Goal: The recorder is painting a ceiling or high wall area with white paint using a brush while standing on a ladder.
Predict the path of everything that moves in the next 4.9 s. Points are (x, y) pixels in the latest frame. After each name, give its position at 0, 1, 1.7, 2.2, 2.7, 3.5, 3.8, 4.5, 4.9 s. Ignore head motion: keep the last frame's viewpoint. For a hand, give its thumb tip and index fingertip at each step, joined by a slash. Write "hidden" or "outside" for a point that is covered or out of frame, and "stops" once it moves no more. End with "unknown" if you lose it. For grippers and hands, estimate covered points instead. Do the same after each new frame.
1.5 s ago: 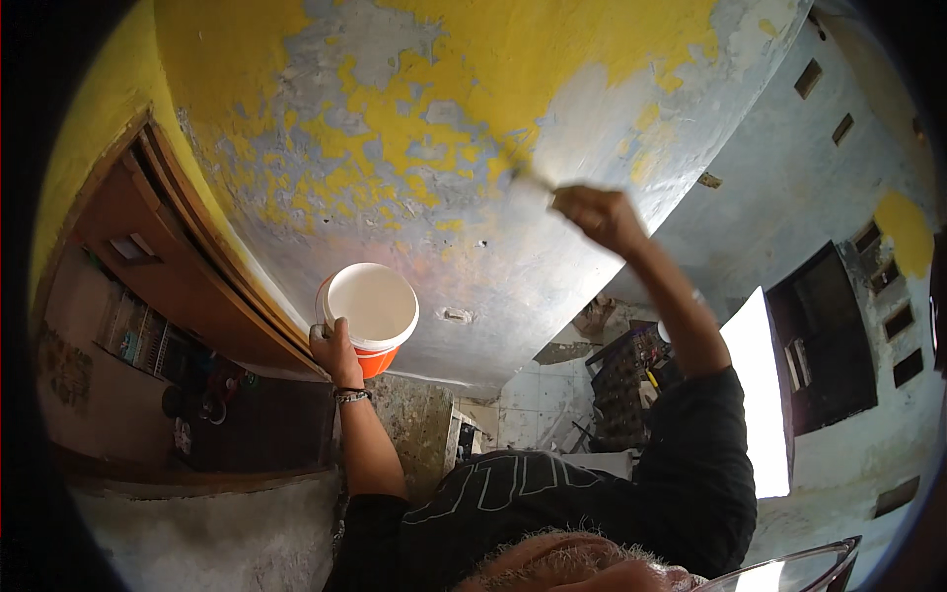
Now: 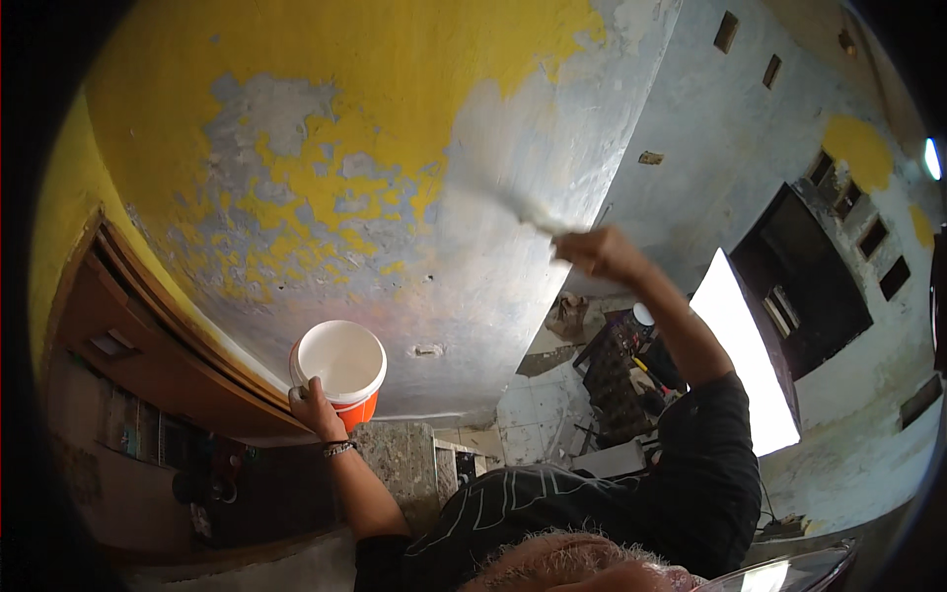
flat paintbrush: (542, 226) (530, 152) (487, 332) outside (464, 275) (538, 135) (510, 157) (500, 383) (551, 425)
right hand: (561, 259)/(559, 252) (566, 174)/(559, 169) (489, 359)/(490, 351) (548, 21)/(550, 12) (471, 318)/(472, 308) (546, 197)/(536, 173) (543, 185)/(530, 160) (503, 406)/(501, 400) (548, 424)/(559, 424)

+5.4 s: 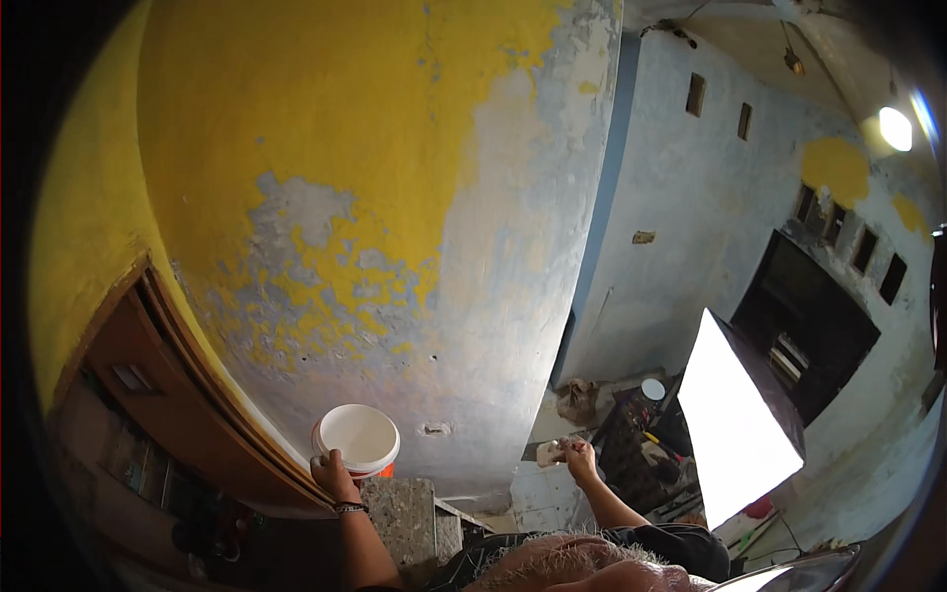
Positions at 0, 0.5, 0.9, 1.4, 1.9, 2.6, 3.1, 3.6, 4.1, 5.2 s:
orange and white paint bucket: (358, 443) (354, 439) (349, 439) (371, 428) (403, 432) (405, 409) (393, 412) (408, 442) (405, 446) (444, 419)
flat paintbrush: (555, 453) (494, 444) (440, 432) (441, 397) (396, 380) (414, 356) (417, 365) (444, 402) (446, 410) (489, 397)
left hand: (333, 448)/(330, 451) (330, 447)/(328, 450) (328, 449)/(323, 454) (346, 442)/(343, 448) (369, 441)/(361, 443) (397, 552)/(372, 553) (412, 562)/(390, 565) (418, 563)/(399, 575) (432, 515)/(385, 497) (437, 521)/(382, 497)
right hand: (559, 438)/(560, 449) (488, 446)/(488, 445) (440, 439)/(440, 440) (433, 397)/(435, 395) (397, 398)/(391, 383) (413, 366)/(420, 363) (413, 373)/(418, 372) (436, 409)/(443, 407) (433, 414)/(436, 416) (479, 393)/(488, 397)

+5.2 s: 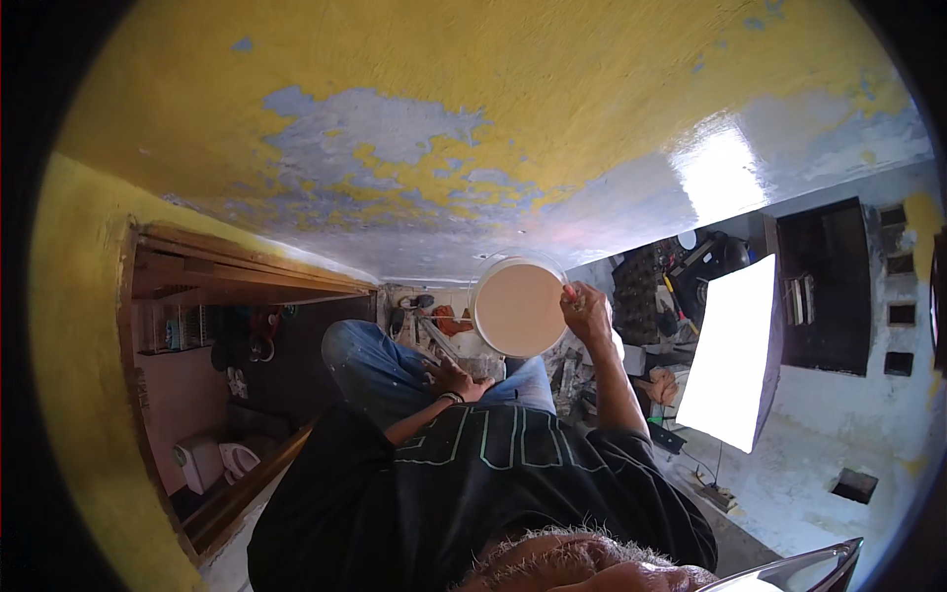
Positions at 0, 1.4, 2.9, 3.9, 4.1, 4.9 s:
orange and white paint bucket: (521, 306) (456, 315) (431, 307) (443, 296) (441, 291) (423, 271)
flat paintbrush: (570, 295) (496, 272) (450, 300) (484, 313) (478, 310) (521, 261)
left hand: (491, 380)/(440, 349) (405, 296)/(394, 293) (416, 318)/(399, 312) (416, 307)/(404, 301) (414, 304)/(404, 297) (384, 289)/(380, 292)
right hand: (562, 291)/(568, 291) (489, 274)/(499, 277) (446, 305)/(448, 300) (507, 320)/(510, 321) (501, 323)/(508, 322) (533, 281)/(527, 287)

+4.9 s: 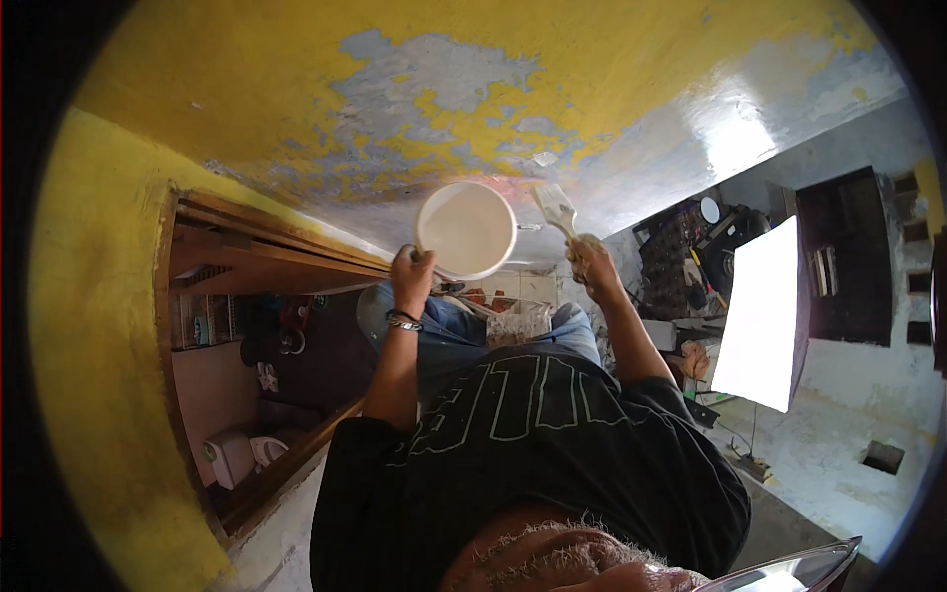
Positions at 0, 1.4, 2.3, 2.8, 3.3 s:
orange and white paint bucket: (466, 232) (329, 376) (332, 366) (328, 379) (328, 376)
flat paintbrush: (561, 216) (547, 241) (592, 204) (601, 188) (541, 241)
left hand: (428, 250)/(424, 255) (315, 395)/(325, 394) (317, 388)/(328, 388) (314, 398)/(323, 398) (314, 398)/(323, 397)
right hand: (573, 234)/(568, 241) (548, 250)/(546, 256) (608, 238)/(599, 241) (617, 215)/(608, 225) (542, 260)/(540, 265)

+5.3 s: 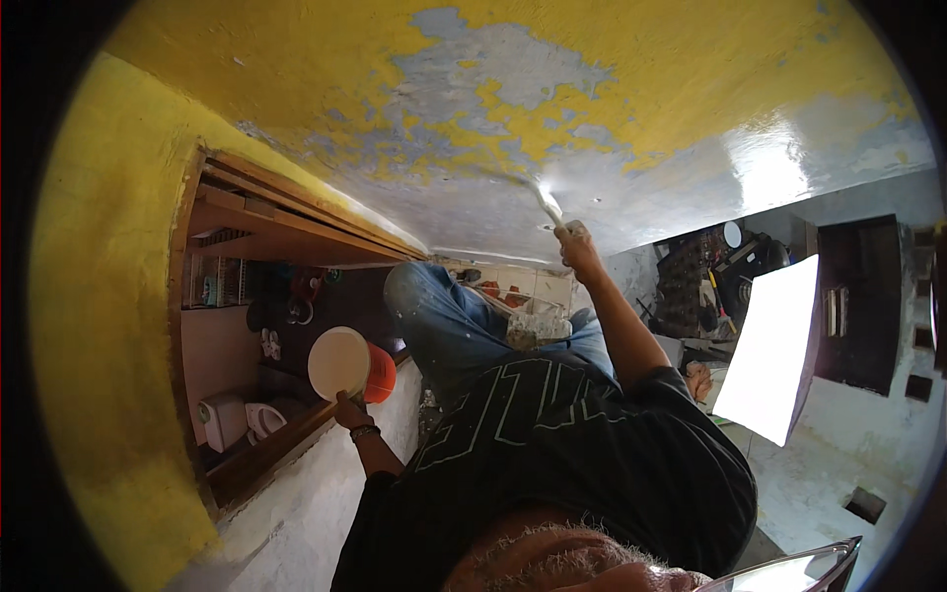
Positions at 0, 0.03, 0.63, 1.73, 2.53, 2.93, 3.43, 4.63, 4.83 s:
orange and white paint bucket: (349, 367) (349, 368) (350, 370) (355, 374) (339, 383) (341, 367) (332, 369) (349, 363) (353, 351)
flat paintbrush: (552, 212) (549, 203) (531, 224) (575, 182) (568, 222) (587, 250) (597, 225) (685, 160) (662, 166)
left hand: (338, 390)/(344, 388) (338, 390)/(345, 388) (335, 394)/(340, 392) (343, 395)/(348, 392) (322, 403)/(330, 405) (324, 389)/(331, 389) (317, 391)/(323, 390) (336, 382)/(344, 382) (338, 372)/(349, 374)
right hand: (551, 232)/(556, 233) (550, 229)/(555, 232) (525, 229)/(526, 237) (593, 224)/(584, 232) (568, 231)/(563, 238) (589, 263)/(584, 270) (598, 238)/(593, 247) (692, 219)/(671, 219) (656, 211)/(641, 215)

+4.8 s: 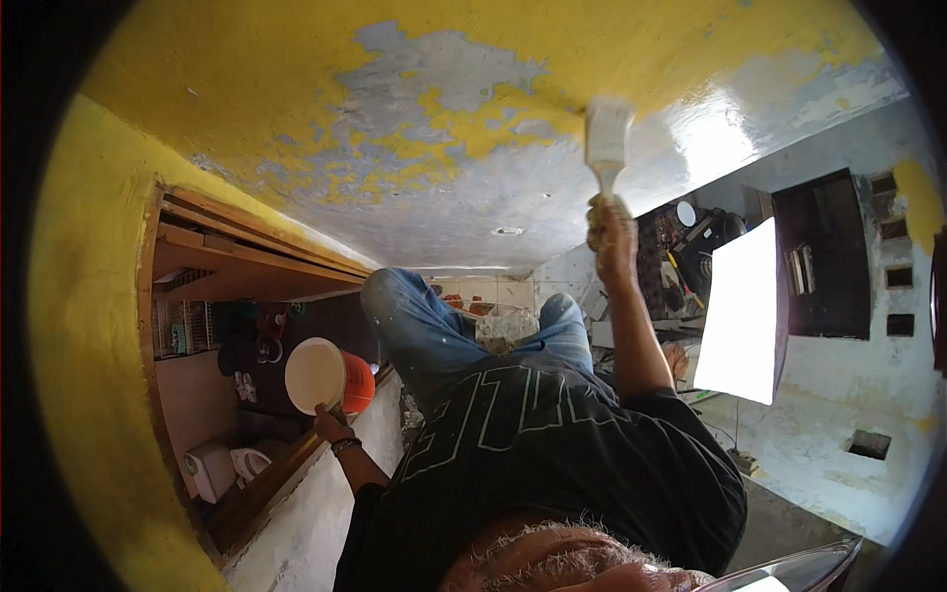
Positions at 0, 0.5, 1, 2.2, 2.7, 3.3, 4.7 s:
orange and white paint bucket: (327, 377) (314, 369) (321, 395) (317, 392) (305, 369) (308, 376) (274, 340)
flat paintbrush: (607, 152) (510, 250) (479, 206) (465, 231) (522, 169) (444, 200) (507, 236)
left hand: (315, 401)/(326, 402) (307, 396)/(315, 398) (317, 421)/(322, 419) (311, 418)/(317, 420) (297, 398)/(305, 398) (301, 407)/(308, 410) (275, 394)/(267, 387)
right hand: (606, 196)/(592, 202) (515, 263)/(514, 275) (475, 221)/(472, 231) (475, 254)/(469, 265) (523, 219)/(513, 225) (441, 213)/(439, 224) (505, 254)/(501, 265)

